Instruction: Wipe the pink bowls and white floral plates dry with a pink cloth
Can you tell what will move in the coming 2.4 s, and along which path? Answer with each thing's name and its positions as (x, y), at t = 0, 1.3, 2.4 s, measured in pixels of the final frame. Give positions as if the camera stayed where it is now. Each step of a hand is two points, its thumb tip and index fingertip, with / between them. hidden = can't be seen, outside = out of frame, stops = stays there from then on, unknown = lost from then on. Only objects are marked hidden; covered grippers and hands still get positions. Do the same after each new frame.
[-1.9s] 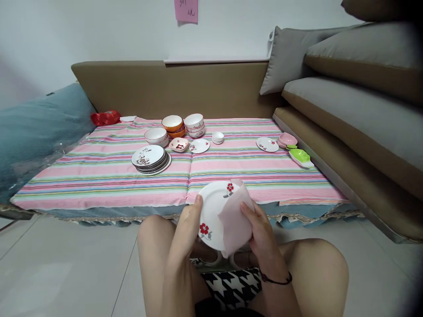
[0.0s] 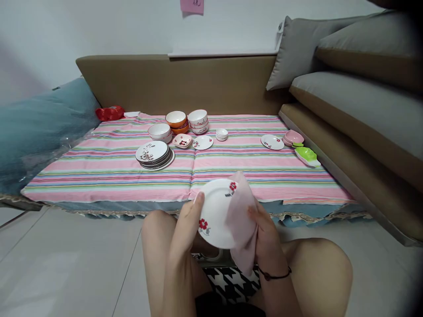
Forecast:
white plate with red flowers: (223, 213) (231, 214) (226, 204)
right hand: (245, 206)/(239, 195) (250, 198)/(246, 190) (249, 196)/(250, 183)

